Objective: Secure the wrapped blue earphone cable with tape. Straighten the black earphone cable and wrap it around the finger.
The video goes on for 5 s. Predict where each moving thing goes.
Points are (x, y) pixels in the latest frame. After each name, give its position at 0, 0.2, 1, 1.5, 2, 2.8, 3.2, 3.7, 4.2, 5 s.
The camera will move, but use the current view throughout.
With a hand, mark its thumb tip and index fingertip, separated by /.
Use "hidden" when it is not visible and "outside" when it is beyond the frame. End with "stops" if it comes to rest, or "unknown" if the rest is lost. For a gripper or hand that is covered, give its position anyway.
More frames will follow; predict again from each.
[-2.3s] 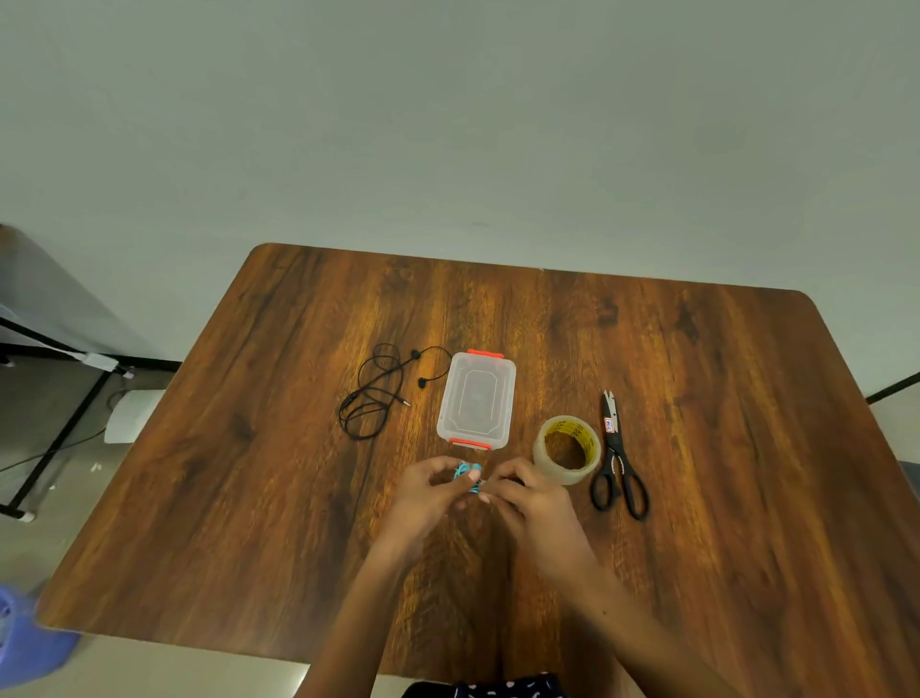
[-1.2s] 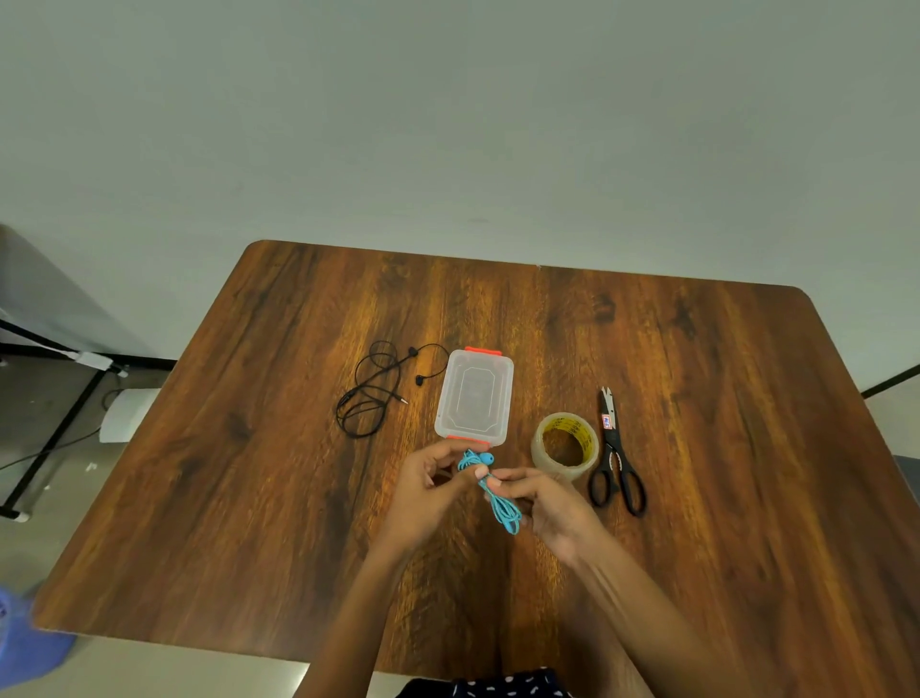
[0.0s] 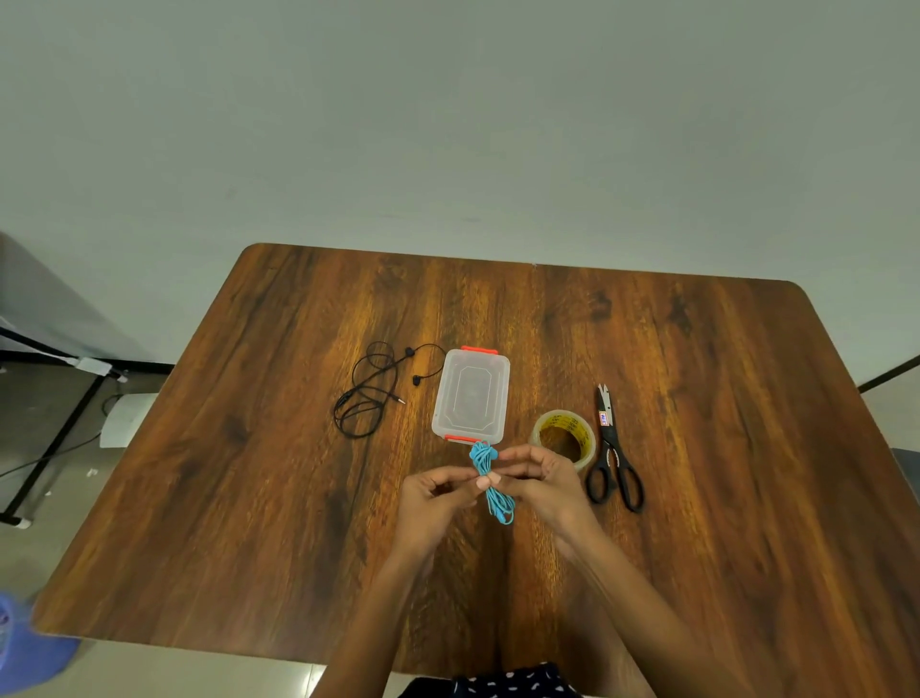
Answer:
blue earphone cable bundle: (490, 482) (490, 486) (492, 485) (486, 479) (470, 475) (437, 464) (316, 464) (276, 461) (261, 451) (261, 451)
black wired earphones: (372, 390) (372, 390) (372, 390) (372, 390) (372, 390) (372, 390) (372, 390) (372, 390) (377, 379) (391, 476)
left hand: (488, 481)/(487, 473) (486, 483)/(484, 477) (488, 480)/(489, 474) (487, 479)/(483, 475) (476, 472)/(477, 471) (444, 468)/(438, 462) (306, 453)/(294, 453) (258, 449)/(250, 450) (272, 420)/(270, 437) (364, 502)/(370, 495)
right hand: (488, 478)/(497, 457) (488, 480)/(503, 462) (490, 481)/(508, 470) (493, 478)/(501, 473) (483, 485)/(492, 474) (479, 466)/(482, 460) (374, 453)/(374, 450) (313, 440)/(314, 437) (325, 404)/(340, 379) (429, 517)/(406, 503)

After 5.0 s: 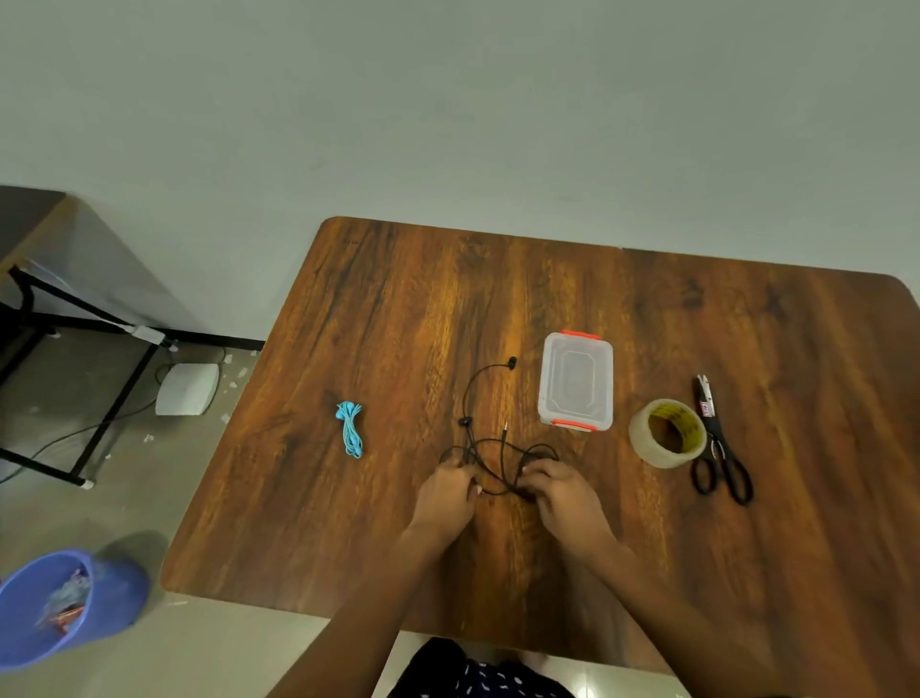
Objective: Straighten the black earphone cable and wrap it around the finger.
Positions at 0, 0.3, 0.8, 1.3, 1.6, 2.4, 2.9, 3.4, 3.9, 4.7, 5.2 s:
black wired earphones: (494, 458) (498, 461) (528, 469) (529, 478) (533, 477) (528, 485) (530, 484) (525, 485) (532, 474) (534, 467) (535, 458)
left hand: (477, 483)/(478, 476) (480, 486)/(480, 484) (513, 457)/(511, 449) (516, 440)/(508, 413) (516, 433)/(518, 424) (496, 435)/(493, 433) (480, 437)/(473, 416) (502, 448)/(509, 442) (464, 442)/(473, 424) (452, 436)/(460, 421) (445, 441)/(463, 409)
right hand: (542, 501)/(518, 486) (517, 487)/(515, 472) (551, 461)/(538, 447) (575, 441)/(563, 431) (578, 416)/(567, 410) (539, 445)/(533, 438) (564, 443)/(561, 440) (547, 461)/(543, 459) (583, 450)/(585, 451) (580, 458)/(579, 455) (580, 450)/(580, 449)

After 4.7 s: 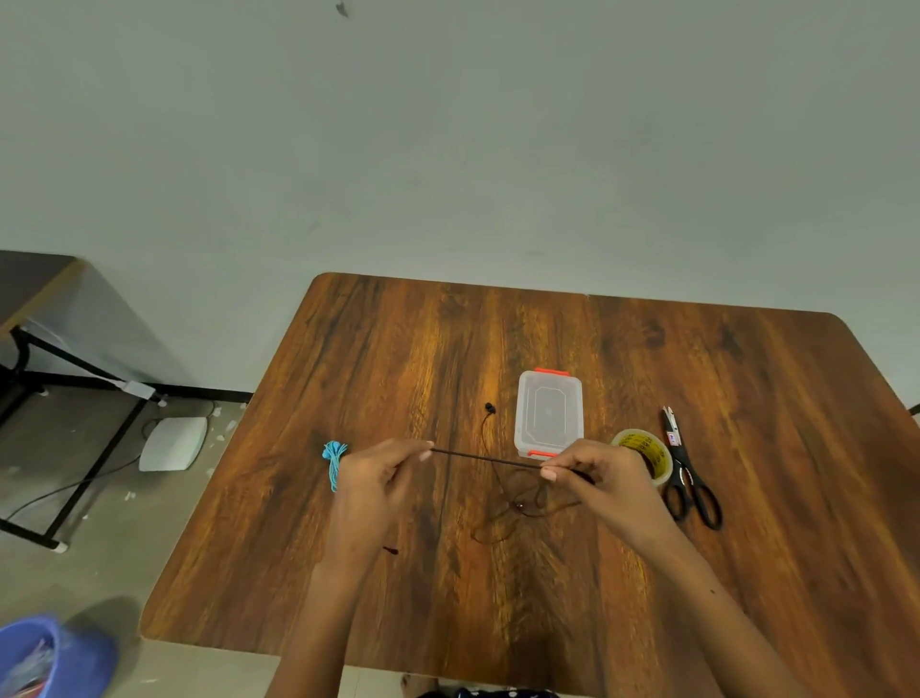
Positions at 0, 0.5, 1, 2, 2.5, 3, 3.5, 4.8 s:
left hand: (426, 458)/(434, 443) (421, 465)/(438, 435) (458, 461)/(469, 445) (462, 458)/(474, 433) (461, 475)/(467, 417) (464, 455)/(475, 430) (459, 463)/(466, 417) (496, 461)/(507, 448)
right hand: (543, 474)/(541, 470) (543, 466)/(541, 465) (530, 474)/(526, 472) (538, 471)/(535, 465) (553, 465)/(552, 462) (539, 472)/(535, 468) (556, 463)/(553, 461) (525, 467)/(521, 467)

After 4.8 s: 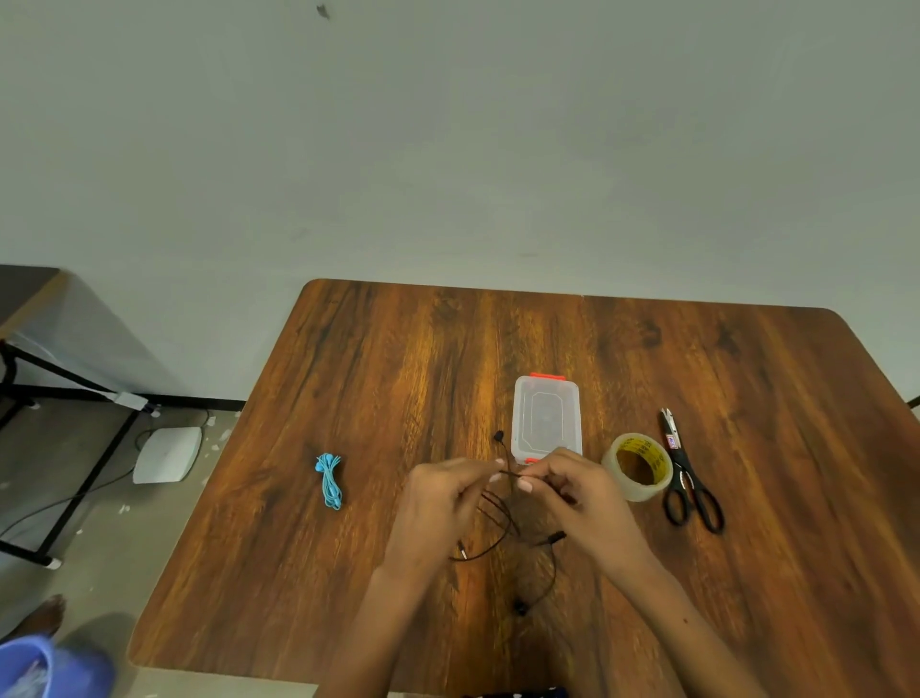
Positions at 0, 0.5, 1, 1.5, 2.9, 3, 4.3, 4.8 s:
black wired earphones: (507, 517) (502, 516) (496, 517) (485, 509) (490, 513) (487, 514) (482, 534) (478, 518)
left hand: (491, 476)/(502, 462) (453, 475)/(464, 446) (459, 469)/(466, 455) (435, 476)/(452, 439) (471, 472)/(480, 466) (459, 471)/(467, 464) (463, 485)/(466, 471) (448, 519)/(456, 518)
right hand: (521, 482)/(517, 482) (548, 482)/(546, 482) (545, 491)/(539, 479) (552, 486)/(552, 486) (549, 489)/(548, 485) (558, 488)/(558, 486) (526, 486)/(520, 477) (455, 531)/(465, 525)

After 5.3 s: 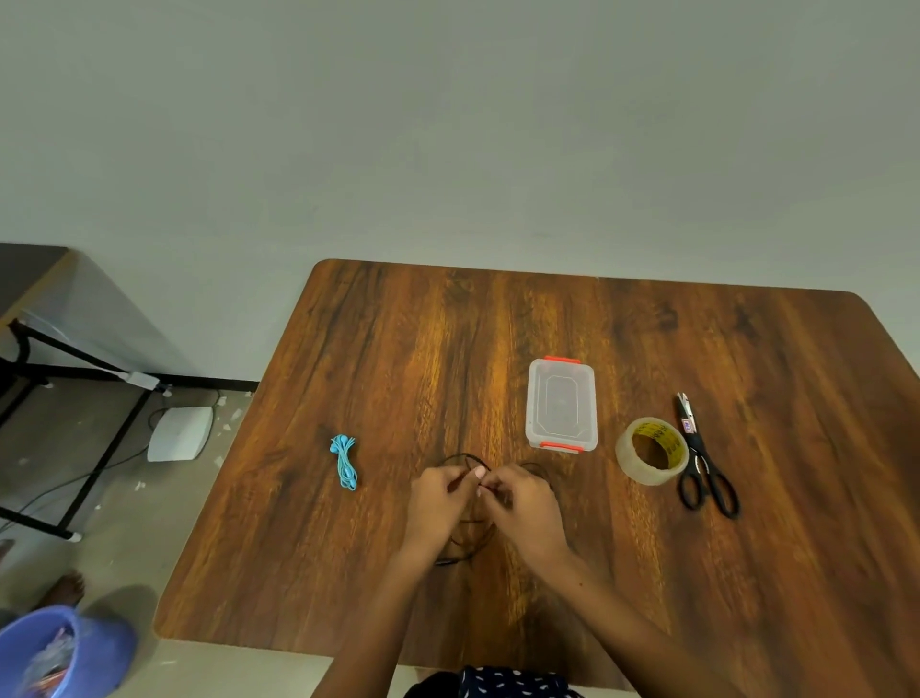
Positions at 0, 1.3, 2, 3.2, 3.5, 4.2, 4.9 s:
black wired earphones: (474, 511) (483, 501) (477, 496) (499, 504) (487, 496) (525, 512) (492, 467)
left hand: (481, 467)/(481, 494) (492, 430)/(499, 403) (484, 439)/(455, 391) (518, 474)/(518, 427) (490, 453)/(464, 417) (518, 517)/(549, 472) (493, 443)/(471, 406)
right hand: (479, 486)/(481, 488) (493, 448)/(488, 458) (500, 490)/(482, 476) (514, 470)/(494, 466) (494, 494)/(498, 518) (525, 449)/(521, 442) (489, 487)/(488, 502)

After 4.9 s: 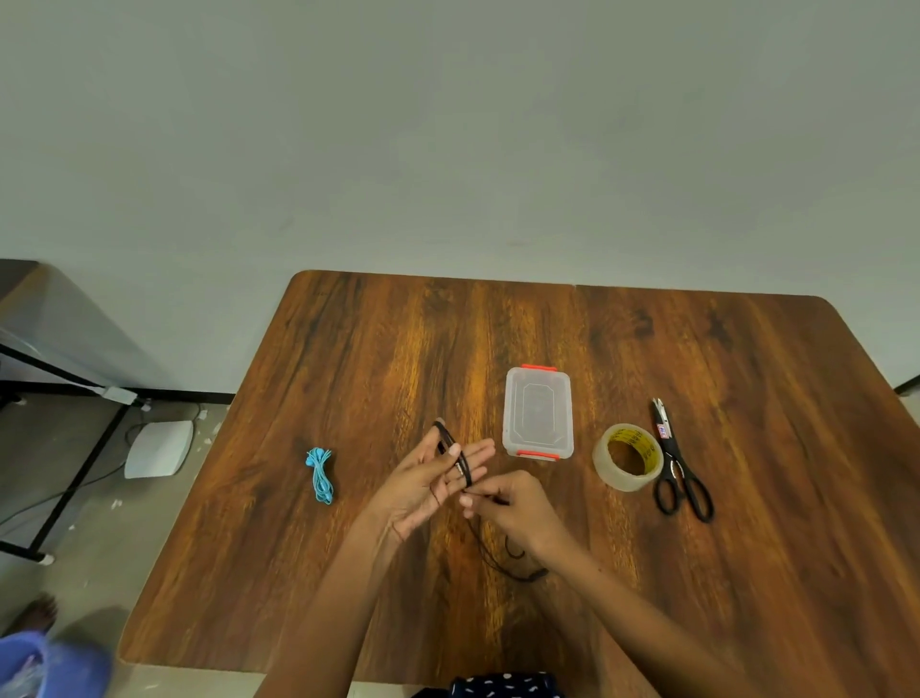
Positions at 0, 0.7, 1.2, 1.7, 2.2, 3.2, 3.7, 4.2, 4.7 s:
black wired earphones: (464, 478) (489, 504) (481, 507) (463, 484) (478, 509) (489, 520) (472, 486) (464, 479) (481, 520)
left hand: (464, 454)/(445, 417) (491, 514)/(503, 467) (485, 499)/(503, 449) (456, 453)/(435, 421) (485, 521)/(486, 474) (492, 531)/(519, 490) (476, 475)/(473, 437) (467, 465)/(447, 438) (490, 536)/(513, 497)
right hand: (461, 498)/(461, 513) (492, 473)/(488, 468) (493, 470)/(484, 475) (462, 502)/(467, 516) (488, 484)/(488, 481) (496, 472)/(491, 472) (490, 498)/(474, 499) (473, 504)/(476, 513) (492, 483)/(493, 477)

